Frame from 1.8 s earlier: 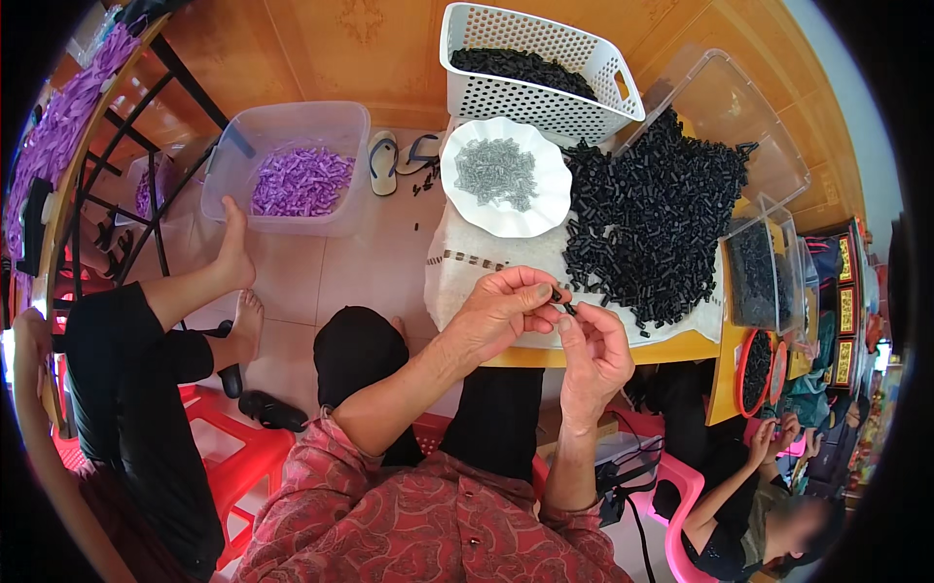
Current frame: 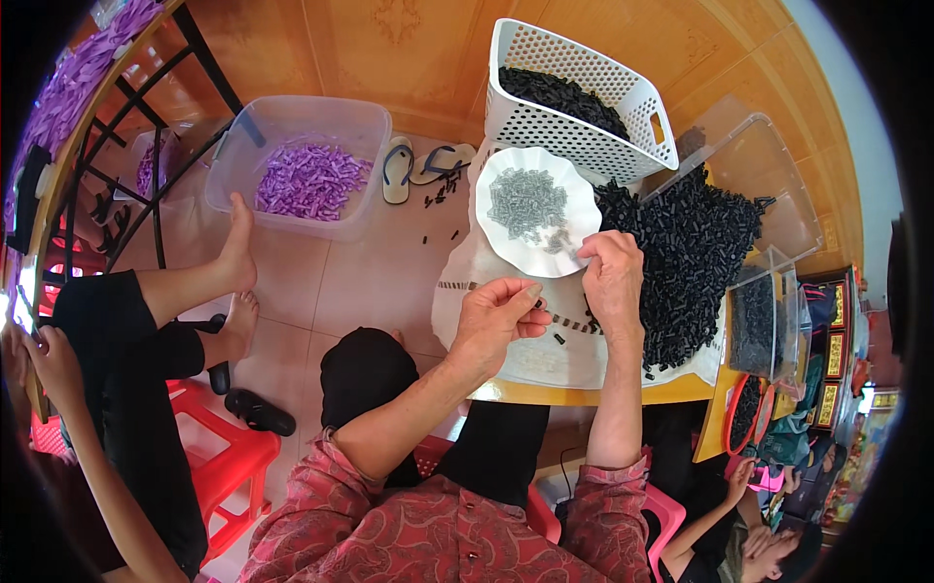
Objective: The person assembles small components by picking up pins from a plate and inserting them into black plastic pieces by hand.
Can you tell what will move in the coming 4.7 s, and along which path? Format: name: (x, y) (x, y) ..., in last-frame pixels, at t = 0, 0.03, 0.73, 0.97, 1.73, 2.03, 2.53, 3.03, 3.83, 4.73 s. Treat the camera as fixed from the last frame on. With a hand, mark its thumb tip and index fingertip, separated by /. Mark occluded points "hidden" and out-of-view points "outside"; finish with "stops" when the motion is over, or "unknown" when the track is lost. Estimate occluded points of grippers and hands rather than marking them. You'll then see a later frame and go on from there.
left hand: (534, 287)/(539, 290) (534, 287)/(540, 290) (534, 289)/(540, 290) (536, 290)/(541, 290) (538, 291)/(543, 292) (537, 290)/(543, 292) (540, 292)/(544, 293) (539, 292)/(544, 294) (541, 295)/(553, 281) (551, 307)/(560, 280)
right hand: (596, 260)/(586, 253) (597, 260)/(588, 253) (582, 267)/(569, 257) (581, 274)/(571, 263) (576, 226)/(570, 204) (578, 238)/(572, 228) (601, 248)/(601, 241) (600, 238)/(599, 229) (596, 234)/(592, 225) (595, 283)/(599, 282)

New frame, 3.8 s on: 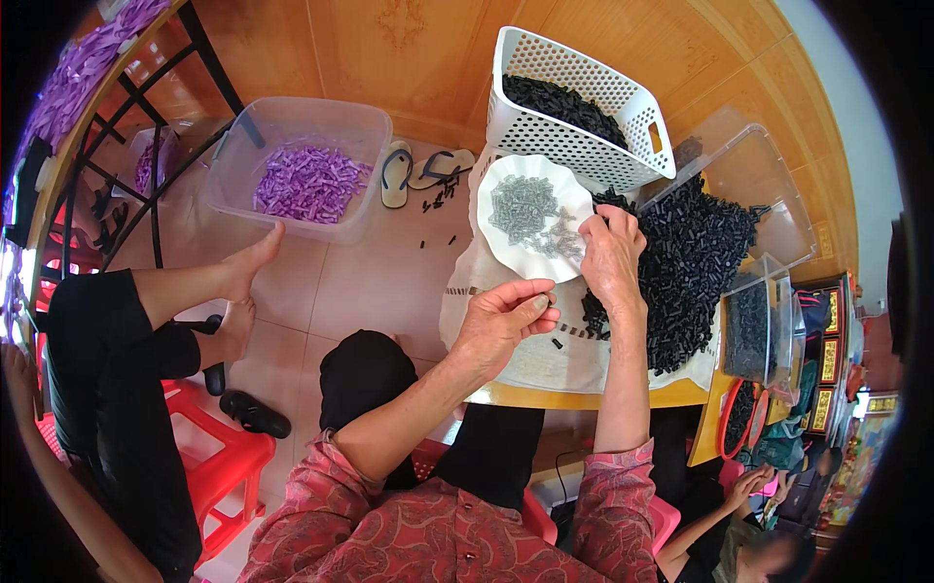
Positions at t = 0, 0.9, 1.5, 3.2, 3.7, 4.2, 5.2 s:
black plastic barrel piece: (549, 302) (553, 301) (559, 308) (558, 307) (560, 313) (560, 318) (563, 323)
small black plastic plunger: (558, 343) (558, 343) hidden (556, 345) (579, 342) (578, 340) (569, 333)
left hand: (540, 299)/(551, 286) (550, 311)/(558, 285) (546, 310)/(560, 293) (546, 308)/(560, 290) (546, 314)/(563, 295) (548, 317)/(563, 300) (550, 320)/(564, 304)
right hand: (593, 240)/(590, 231) (593, 288)/(596, 287) (583, 324)/(582, 327) (562, 352)/(566, 345) (578, 353)/(588, 344) (573, 353)/(583, 343) (564, 347)/(574, 340)

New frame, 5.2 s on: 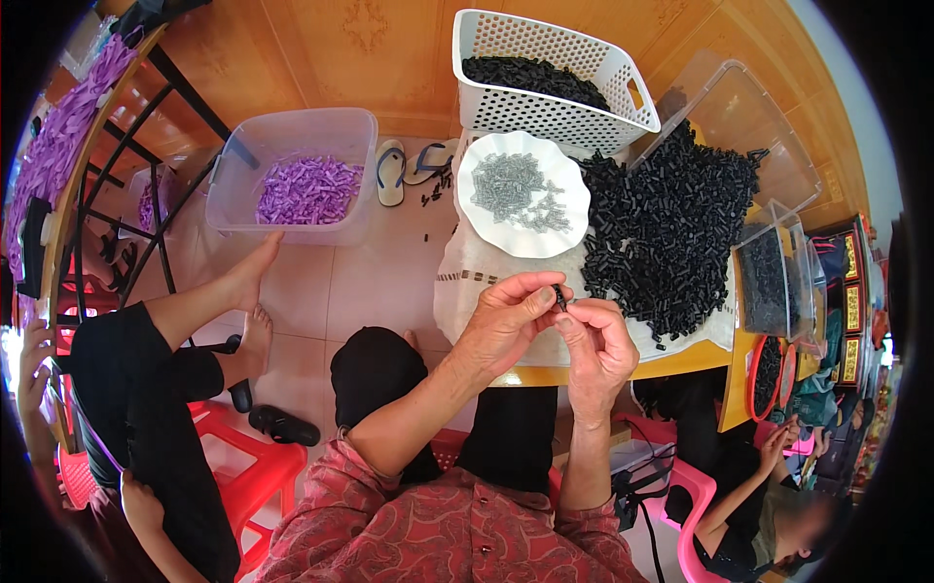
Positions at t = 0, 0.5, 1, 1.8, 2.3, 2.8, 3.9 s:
black plastic barrel piece: (559, 294) (559, 295) (562, 300) (574, 305) (575, 313) (579, 313) hidden
small black plastic plunger: (563, 305) (561, 305) (564, 310) (573, 314) (573, 321) (577, 320) hidden
left hand: (544, 294)/(558, 276) (547, 298)/(559, 281) (548, 299)/(563, 281) (561, 323)/(577, 280) (567, 340)/(579, 293) (572, 340)/(586, 289) (583, 94)/(585, 100)
right hand: (562, 320)/(572, 311) (561, 317)/(572, 312) (563, 316)/(585, 296) (566, 319)/(588, 298) (566, 326)/(588, 310) (570, 324)/(594, 306) (554, 316)/(558, 308)

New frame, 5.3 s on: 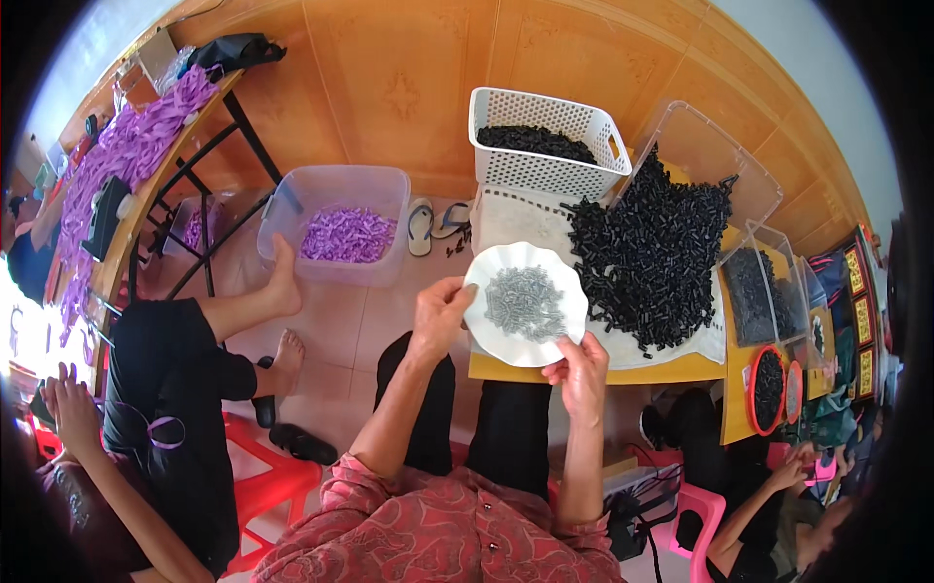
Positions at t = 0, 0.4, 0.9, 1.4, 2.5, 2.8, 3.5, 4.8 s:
white scalloped plate of metal springs: (524, 305) (527, 329) (517, 332) (513, 336) (508, 366) (510, 363) (513, 343) (512, 312)
left hand: (470, 286)/(475, 284) (473, 319)/(479, 312) (462, 325)/(467, 314) (459, 332)/(464, 321) (455, 342)/(467, 342) (457, 344)/(468, 343) (449, 338)/(458, 337) (442, 335)/(449, 324)
right hand: (560, 333)/(555, 331) (570, 361)/(562, 360) (559, 363)/(552, 361) (556, 368)/(549, 366) (562, 374)/(556, 377) (573, 358)/(559, 367) (564, 367)/(554, 372) (553, 336)/(544, 343)

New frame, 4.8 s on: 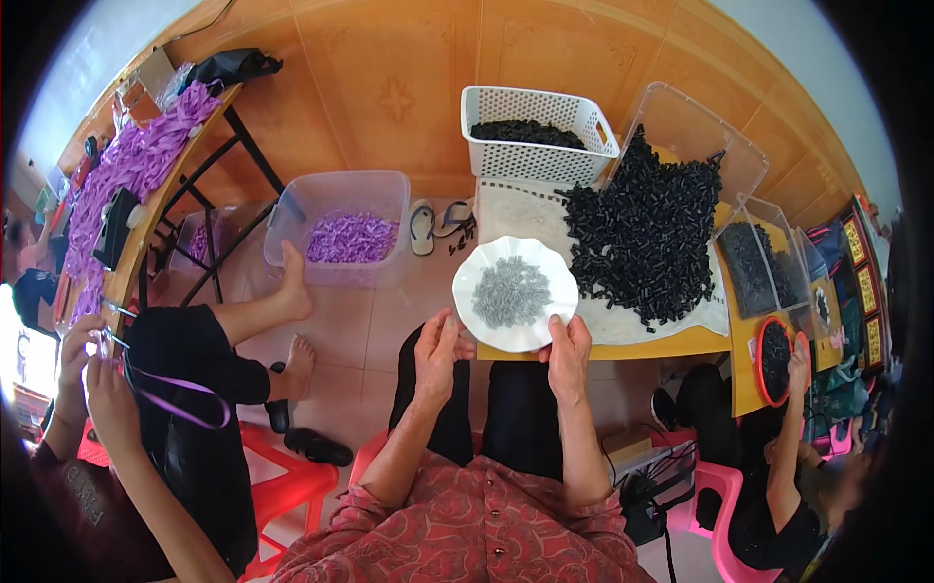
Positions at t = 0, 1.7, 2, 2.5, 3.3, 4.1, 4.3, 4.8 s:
white scalloped plate of metal springs: (515, 294) (517, 234) stops
black plastic barrel piece: hidden hidden (609, 309) (595, 308) (523, 268) (519, 263) stops
left hand: (449, 321)/(455, 311) (464, 329)/(464, 319) (527, 313)/(528, 303) (564, 301)/(573, 294) (517, 268)/(528, 264) (510, 263)/(524, 252) (505, 260)/(521, 252) (504, 258)/(519, 252)
right hand: (557, 315)/(549, 323) (610, 323)/(615, 318) (606, 314)/(614, 315) (596, 318)/(596, 312) (556, 274)/(556, 263) (549, 266)/(544, 259) (554, 265)/(551, 257) (547, 275)/(539, 260)

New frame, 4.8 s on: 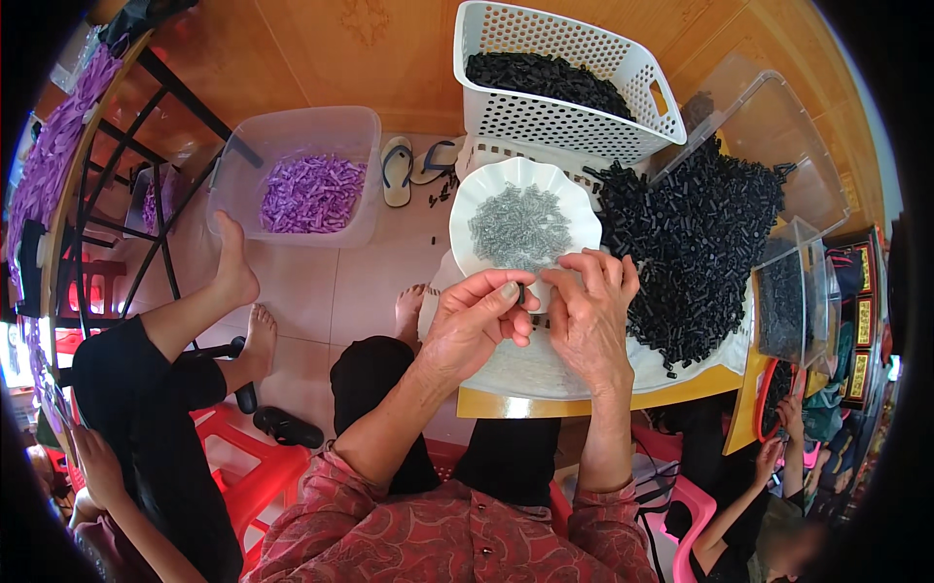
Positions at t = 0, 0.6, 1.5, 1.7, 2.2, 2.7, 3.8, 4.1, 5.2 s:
black plastic barrel piece: (521, 293) (531, 299) (557, 324) (556, 330) (549, 401) (561, 357) (570, 342) stops
small black plastic plunger: hidden hidden hidden hidden hidden (601, 328) (595, 349) (587, 348) (583, 344)
left hand: (506, 287)/(530, 276) (518, 298)/(539, 281) (542, 325)/(554, 314) (544, 331)/(556, 321) (545, 398)/(558, 397) (553, 353)/(563, 351) (560, 342)/(575, 334) stops
right hand: (562, 299)/(554, 278) (556, 316)/(558, 306) (566, 333)/(572, 317) (562, 342)/(568, 327) (553, 408)/(566, 403) (609, 338)/(613, 333) (597, 355)/(600, 339) (592, 354)/(598, 338) (590, 353)/(593, 344)

